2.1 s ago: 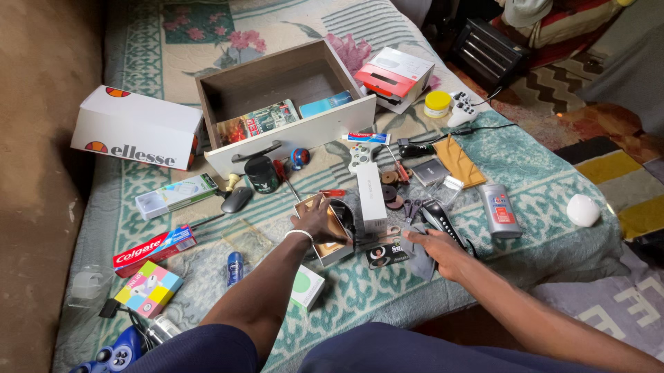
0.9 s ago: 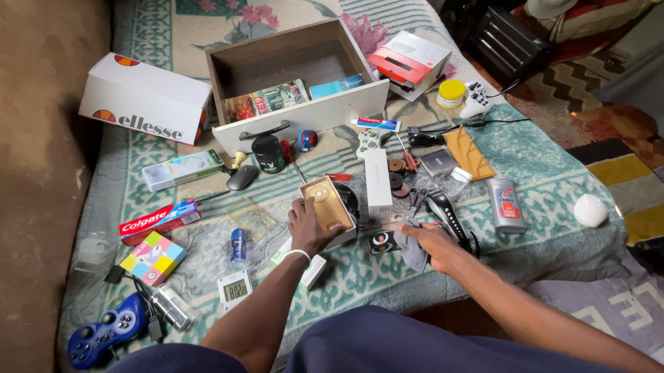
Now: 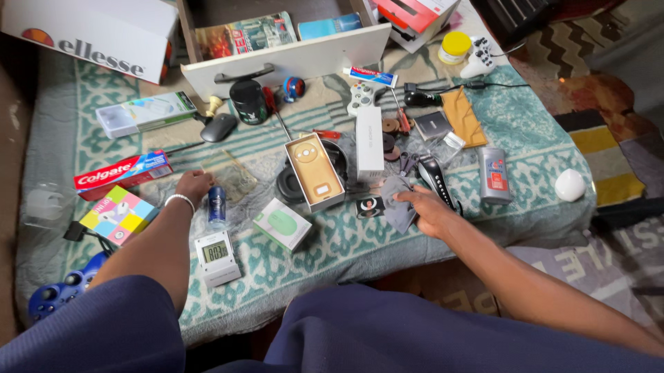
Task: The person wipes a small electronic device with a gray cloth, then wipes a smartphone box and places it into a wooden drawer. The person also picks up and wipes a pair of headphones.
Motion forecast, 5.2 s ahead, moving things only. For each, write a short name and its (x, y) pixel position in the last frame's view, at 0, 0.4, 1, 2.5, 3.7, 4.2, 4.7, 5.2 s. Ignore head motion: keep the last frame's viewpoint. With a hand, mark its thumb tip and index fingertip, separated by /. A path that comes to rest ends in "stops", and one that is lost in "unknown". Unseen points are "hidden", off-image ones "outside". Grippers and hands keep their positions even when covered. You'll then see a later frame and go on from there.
gray cloth: (398, 203) (402, 207) (391, 196) (348, 150) (301, 121) (310, 118) (310, 139) (309, 141)
clear phone case: (230, 173) (232, 176) (228, 138) (292, 120) (299, 124) (308, 127) stops
left hand: (215, 169)/(210, 167) (220, 163)/(220, 163) (218, 149)/(211, 143) (247, 84)/(287, 69) (280, 83)/(315, 73) (285, 81)/(319, 75) (280, 85)/(315, 81) (280, 86)/(322, 83)
right hand: (398, 196)/(398, 187) (402, 199)/(402, 191) (393, 185)/(389, 181) (339, 103)/(326, 125) (294, 126)/(290, 102) (303, 117)/(297, 95) (293, 142)/(290, 122) (298, 158)/(291, 133)

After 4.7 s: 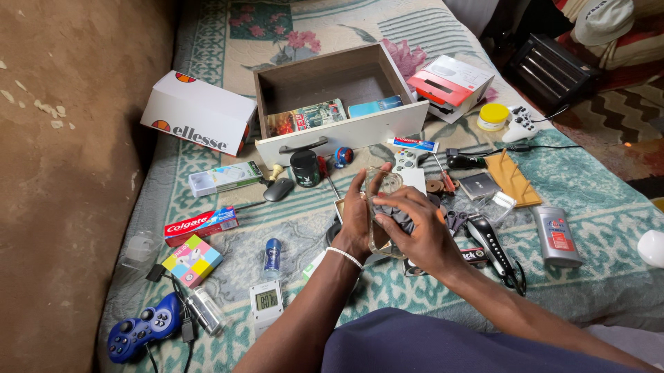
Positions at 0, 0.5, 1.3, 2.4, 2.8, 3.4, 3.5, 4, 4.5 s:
gray cloth: (394, 217) (392, 219) (405, 193) (413, 195) (418, 194) (404, 200) (398, 214) (403, 204) (415, 192)
clear phone case: (385, 207) (388, 208) (397, 226) (396, 231) (398, 229) (391, 224) (385, 220) (395, 226) (404, 227)
left hand: (362, 170)/(391, 166) (362, 171)/(397, 166) (375, 174)/(407, 171) (380, 175)/(409, 184) (385, 177)/(411, 175) (366, 171)/(394, 163) (357, 173)/(386, 166) (365, 179)/(395, 174) (385, 178)/(411, 176)
right hand: (378, 219)/(376, 202) (383, 234)/(377, 212) (394, 192)/(395, 176) (401, 194)/(400, 178) (402, 190)/(408, 179) (388, 200)/(386, 184) (382, 220)/(376, 205) (390, 198)/(392, 185) (403, 190)/(406, 174)

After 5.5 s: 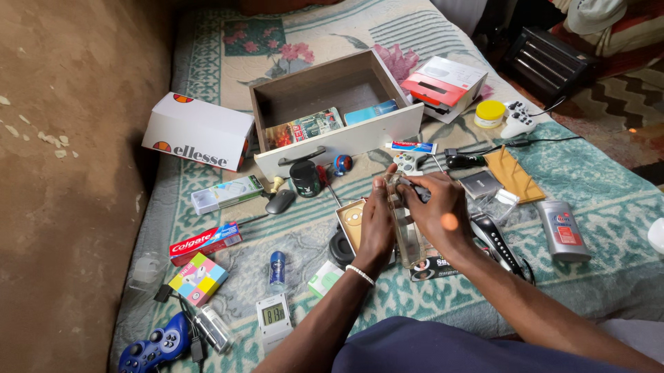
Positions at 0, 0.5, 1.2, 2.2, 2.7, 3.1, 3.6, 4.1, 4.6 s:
gray cloth: (413, 191) (412, 187) (407, 209) hidden hidden hidden (400, 255) (392, 255) (406, 212)
clear phone case: (407, 223) (404, 216) (391, 200) (363, 199) (378, 205) (376, 202) (384, 220) (384, 221) (406, 236)
left hand: (377, 183)/(395, 167) (375, 172)/(394, 159) (367, 165)/(384, 151) (335, 168)/(359, 152) (352, 170)/(373, 149) (349, 167)/(376, 148) (366, 180)/(398, 181) (367, 184)/(399, 188) (377, 188)/(404, 194)
right hand: (405, 188)/(409, 177) (400, 188)/(400, 171) (399, 202)/(393, 201) (385, 240)/(361, 240) (378, 225)/(364, 216) (382, 218)/(367, 206) (405, 247)/(390, 262) (406, 252)/(381, 253) (399, 212)/(400, 204)

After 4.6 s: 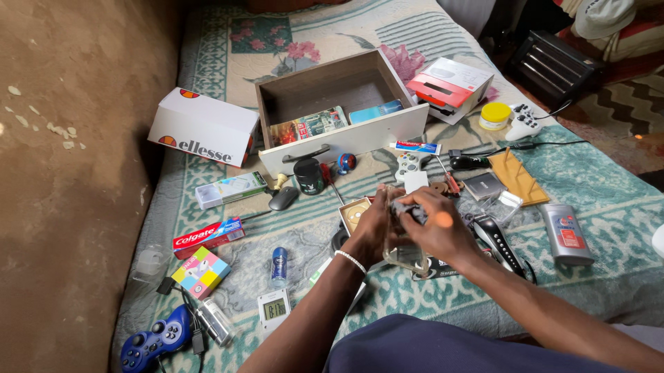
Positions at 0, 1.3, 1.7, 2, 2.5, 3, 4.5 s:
gray cloth: (407, 212) (439, 239) (437, 216) (404, 196) (417, 175) (427, 175) (439, 192)
clear phone case: (407, 236) (401, 206) (395, 205) (393, 205) (415, 221) (407, 218) (410, 208)
left hand: (378, 188)/(405, 194) (367, 171)/(395, 172) (359, 174)/(379, 177) (360, 181)/(377, 181) (394, 186)/(410, 191) (400, 192)/(406, 200) (391, 174)/(396, 188)
right hand: (400, 212)/(401, 204) (426, 211)/(417, 206) (425, 200)/(421, 202) (407, 206)/(398, 186) (418, 181)/(409, 166) (433, 183)/(415, 171) (437, 189)/(430, 178)

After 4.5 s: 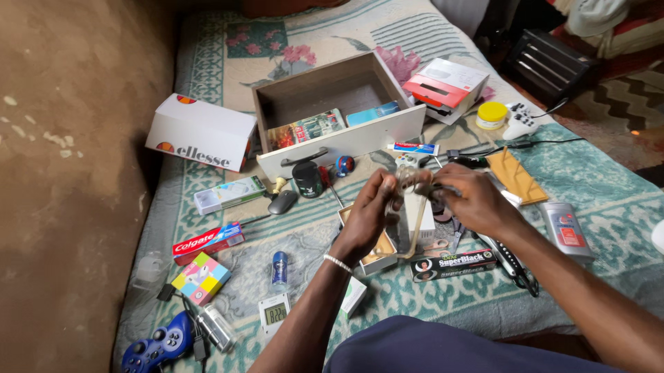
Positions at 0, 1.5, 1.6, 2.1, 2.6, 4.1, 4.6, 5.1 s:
gray cloth: (438, 197) (439, 212) (444, 203) (446, 199) (443, 175) (443, 208) (442, 212) (436, 231)
clear phone case: (409, 213) (398, 207) (408, 213) (408, 209) (414, 230) (401, 215) (395, 213) (380, 197)
left hand: (389, 179)/(395, 194) (372, 166)/(383, 180) (378, 170)/(392, 183) (376, 163)/(403, 167) (388, 186)/(406, 192) (368, 181)/(390, 182) (363, 177)/(384, 177) (345, 172)/(365, 164)
right hand: (435, 193)/(429, 182) (432, 187)/(420, 183) (440, 169)/(429, 167) (442, 171)/(430, 169) (439, 176)/(424, 169) (423, 173)/(420, 188) (420, 183)/(417, 201) (411, 201)/(411, 216)

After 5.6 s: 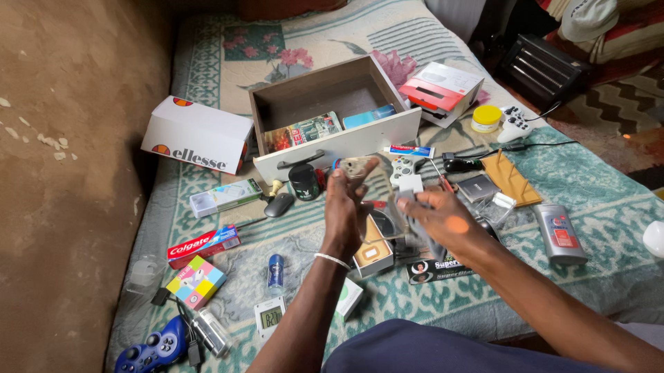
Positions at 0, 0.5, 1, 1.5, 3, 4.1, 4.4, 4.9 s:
gray cloth: (425, 228) (421, 225) (424, 211) (405, 221) (433, 206) (384, 201) (385, 207) (362, 232)
clear phone case: (371, 199) (377, 205) (364, 198) (369, 197) (379, 208) (379, 220) (369, 222) (367, 219)
left hand: (335, 173)/(354, 169) (349, 165)/(369, 167) (324, 177)/(338, 182) (334, 174)/(345, 182) (343, 185)/(367, 183) (348, 192)/(369, 190) (337, 193)/(360, 190) (340, 195)/(371, 188)
right hand: (405, 203)/(398, 208) (404, 193)/(400, 206) (424, 180)/(412, 182) (404, 193)/(396, 193) (437, 173)/(422, 177) (396, 200)/(368, 198) (394, 207)/(365, 206) (390, 226)/(356, 237)

